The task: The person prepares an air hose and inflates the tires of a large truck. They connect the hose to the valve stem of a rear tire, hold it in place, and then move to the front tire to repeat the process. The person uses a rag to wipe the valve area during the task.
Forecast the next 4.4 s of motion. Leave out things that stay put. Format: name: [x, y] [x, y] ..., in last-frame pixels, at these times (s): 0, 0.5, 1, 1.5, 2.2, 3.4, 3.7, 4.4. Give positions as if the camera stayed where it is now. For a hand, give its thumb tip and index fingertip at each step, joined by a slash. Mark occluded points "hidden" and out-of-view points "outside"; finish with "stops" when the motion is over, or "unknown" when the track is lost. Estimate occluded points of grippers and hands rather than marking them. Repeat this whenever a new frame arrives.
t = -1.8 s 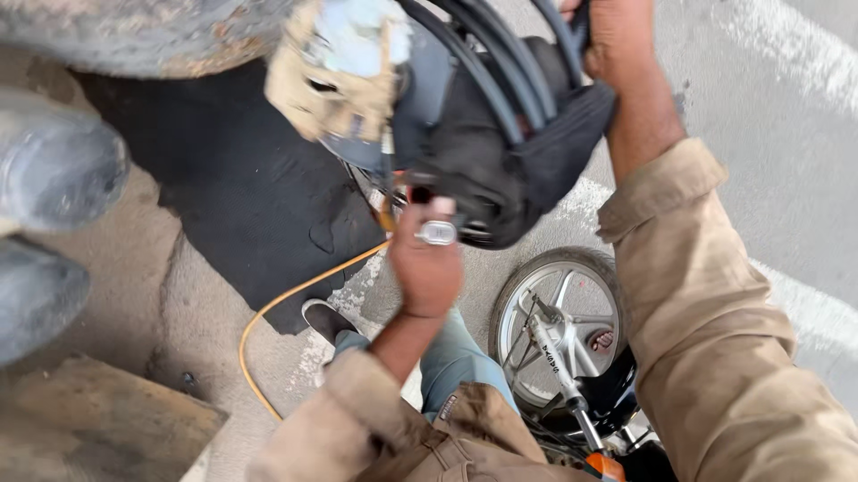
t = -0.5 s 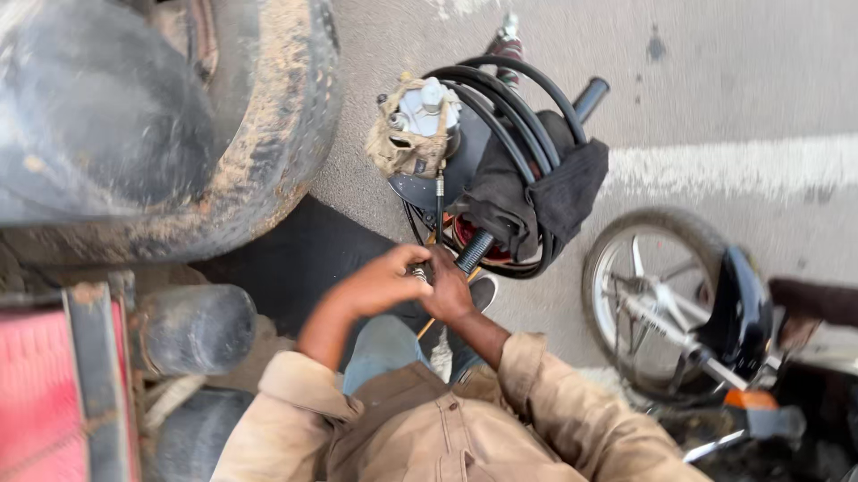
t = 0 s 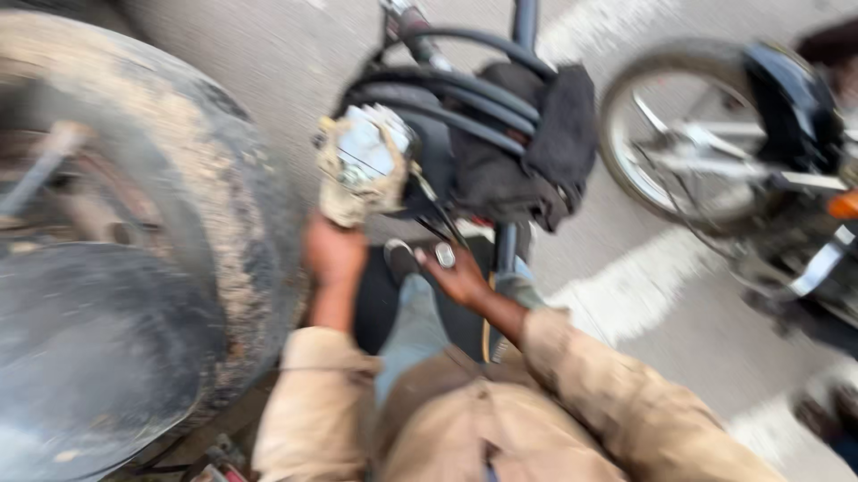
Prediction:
orange and grey grease pump cart: [436, 154] [436, 154] [436, 154] [442, 163] [500, 154] stops
beige rag: [351, 185] [351, 185] [351, 185] [351, 185] [351, 185] [351, 185] [351, 185] [369, 220]
orange air hose: [485, 335] [428, 232] [418, 227] [633, 396] [540, 258] [538, 252] [529, 244] [529, 244]
left hand: [355, 214]/[339, 207] [295, 161]/[282, 150] [394, 223]/[384, 152] [550, 229]/[546, 219] [636, 229]/[681, 155] [528, 244]/[572, 202] [461, 165]/[450, 111] [329, 195]/[337, 177]
right hand: [422, 259]/[436, 267] [359, 213]/[365, 216] [345, 201]/[343, 204] [368, 216]/[367, 212] [484, 252]/[494, 236] [478, 241]/[493, 218] [501, 251]/[510, 225] [425, 259]/[413, 245]

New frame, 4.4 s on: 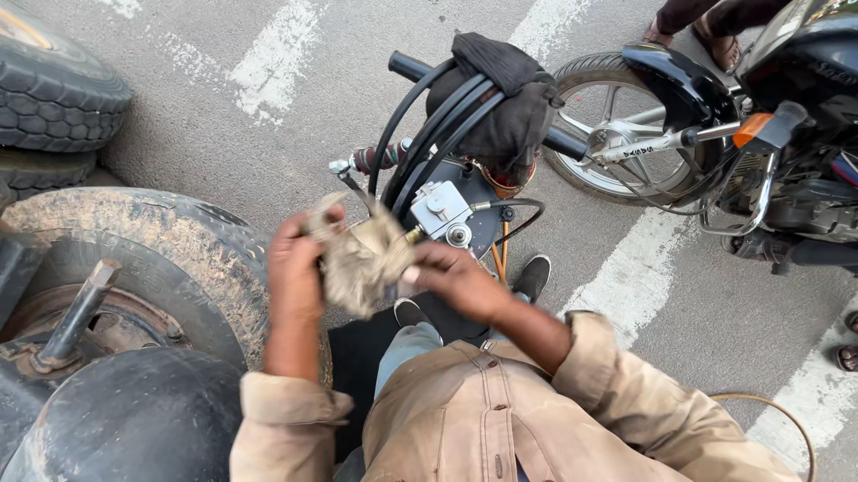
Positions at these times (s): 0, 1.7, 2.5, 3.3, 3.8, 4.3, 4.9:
beige rag: [362, 261] [473, 322] [544, 260] [599, 428] [573, 404] [530, 386] [550, 422]
metal grease gun: [365, 161] [361, 121] [430, 434] [605, 457] [585, 438] [543, 436] [573, 466]
long black hose: [436, 127] [436, 127] [436, 127] [436, 127] [436, 127] [436, 127] [442, 110]
left hand: [327, 240]/[330, 224] [336, 152]/[326, 127] [456, 423]/[453, 420] [630, 445]/[621, 455] [611, 423]/[596, 428] [566, 415]/[542, 432] [593, 442]/[570, 456]
right hand: [415, 273]/[402, 266] [508, 327]/[503, 321] [562, 278]/[548, 272] [630, 375]/[610, 377] [563, 62]/[554, 63] [499, 75]/[475, 38] [524, 39]/[519, 23]

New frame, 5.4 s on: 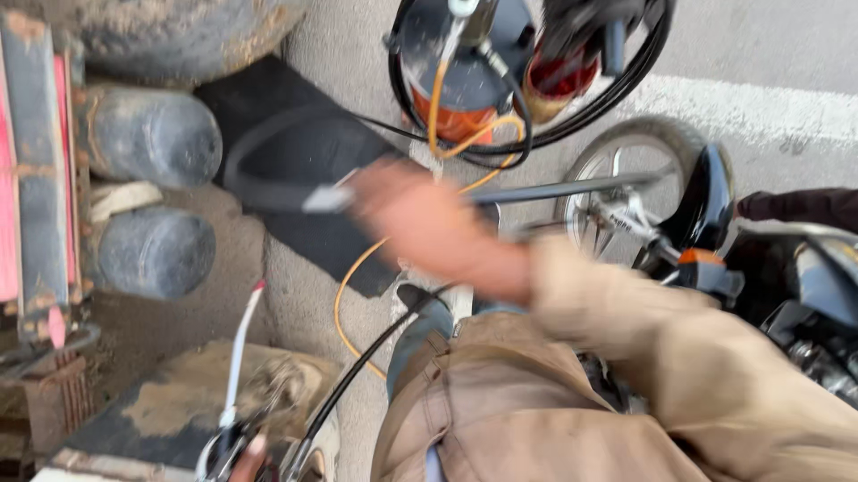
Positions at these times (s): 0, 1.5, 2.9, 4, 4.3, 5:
beige rag: [279, 399] hidden [261, 235] [325, 204] [338, 207] [318, 240]
metal grease gun: [224, 442] hidden [198, 264] [289, 214] [301, 214] [276, 253]
black and maroon rag: hidden outside [714, 60] [677, 77] [650, 109] [624, 127]
long black hose: [335, 197] [442, 185] [384, 262] [373, 146] [377, 135] [362, 173]
right hand: [371, 211]/[361, 192] outside [551, 53]/[558, 50] [671, 49]/[671, 46] [636, 98]/[638, 84] [663, 86]/[682, 93]

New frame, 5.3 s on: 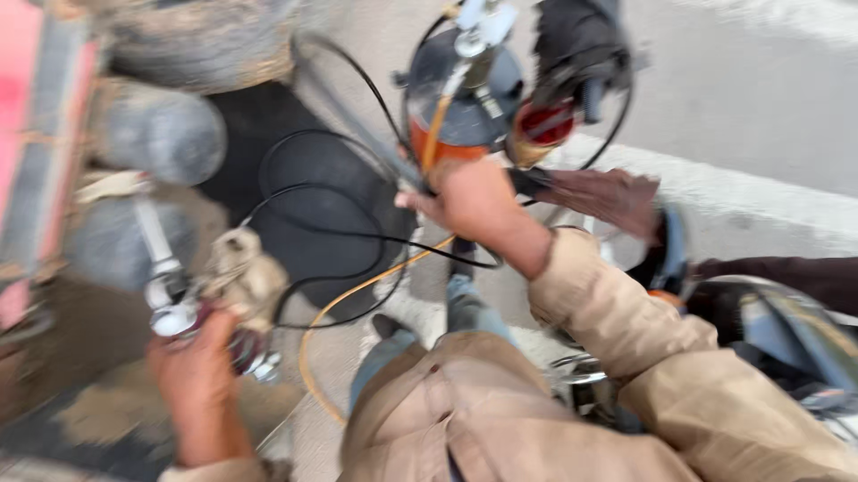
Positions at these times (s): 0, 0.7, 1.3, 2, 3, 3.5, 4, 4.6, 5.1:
beige rag: [244, 274] [277, 317] [401, 171] [443, 55] [442, 56] [442, 56] [442, 56] [442, 56] hidden
metal grease gun: [170, 297] [227, 348] [251, 316] [300, 303] [235, 313] outside outside outside outside
black and maroon rag: [576, 190] [309, 330] [445, 216] [506, 66] [524, 120] outside outside outside outside
long black hose: [342, 214] [316, 211] [316, 211] [316, 211] [316, 211] [346, 134] outside outside outside
left hand: [233, 306]/[214, 297] [262, 357]/[252, 344] [281, 331]/[277, 319] [334, 310]/[324, 303] [267, 324]/[262, 326] outside outside outside outside
right hand: [420, 198]/[450, 186] [308, 315]/[318, 301] [384, 180]/[375, 171] [522, 24]/[499, 24] [571, 149]/[586, 135] outside outside outside outside

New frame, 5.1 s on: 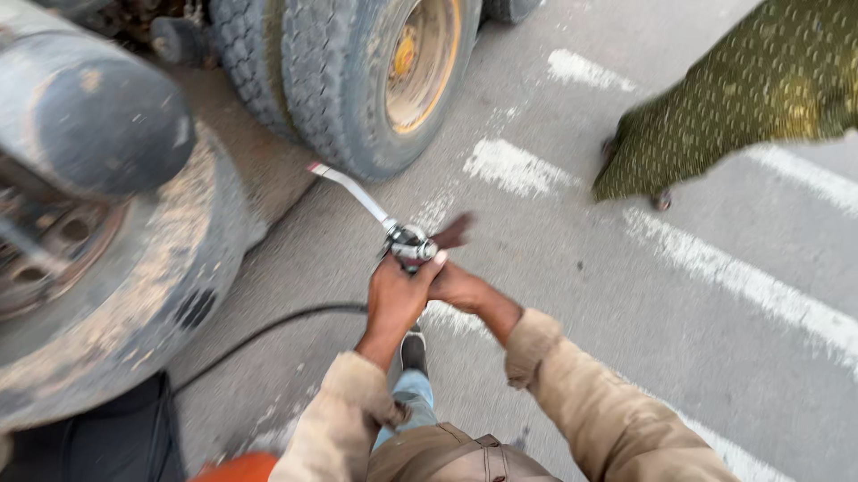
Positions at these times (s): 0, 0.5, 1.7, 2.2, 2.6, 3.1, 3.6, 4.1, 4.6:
metal grease gun: [406, 244] [438, 148] outside outside outside outside outside outside outside
black and maroon rag: [452, 234] [422, 147] [508, 44] outside outside [754, 14] outside outside outside
long black hose: [255, 335] [306, 243] [541, 34] outside outside [771, 13] outside outside [564, 13]
left hand: [446, 259]/[419, 252] [422, 159]/[415, 155] [509, 37]/[507, 49] outside outside [774, 6]/[769, 9] outside outside outside
right hand: [409, 291]/[399, 261] [440, 165]/[437, 159] outside outside outside outside outside outside outside

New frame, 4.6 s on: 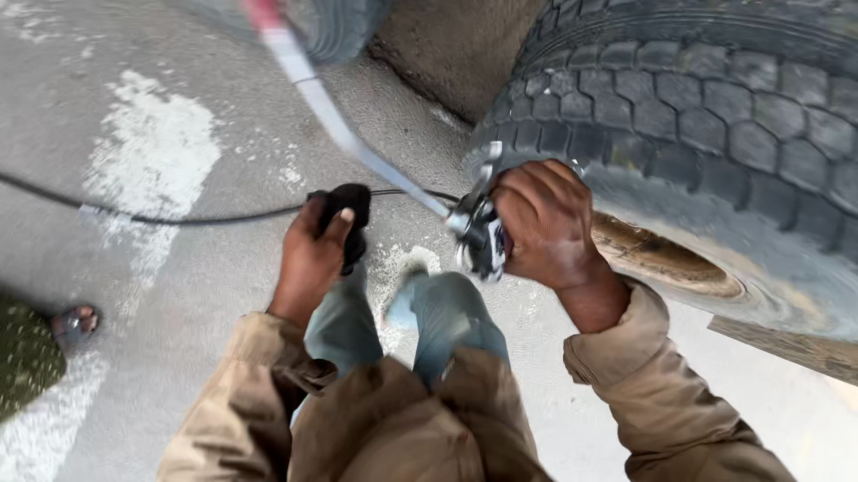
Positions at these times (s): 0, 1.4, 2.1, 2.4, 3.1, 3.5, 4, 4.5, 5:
metal grease gun: [479, 230] [580, 14] outside outside outside outside outside outside outside
black and maroon rag: [345, 218] outside outside outside outside outside outside outside outside
long black hose: [214, 220] outside outside outside [486, 9] [477, 6] [470, 30] [482, 19] [431, 76]
left hand: [349, 210]/[346, 200] outside outside outside outside outside outside outside outside
right hand: [474, 220]/[505, 208] outside outside outside outside outside outside outside outside

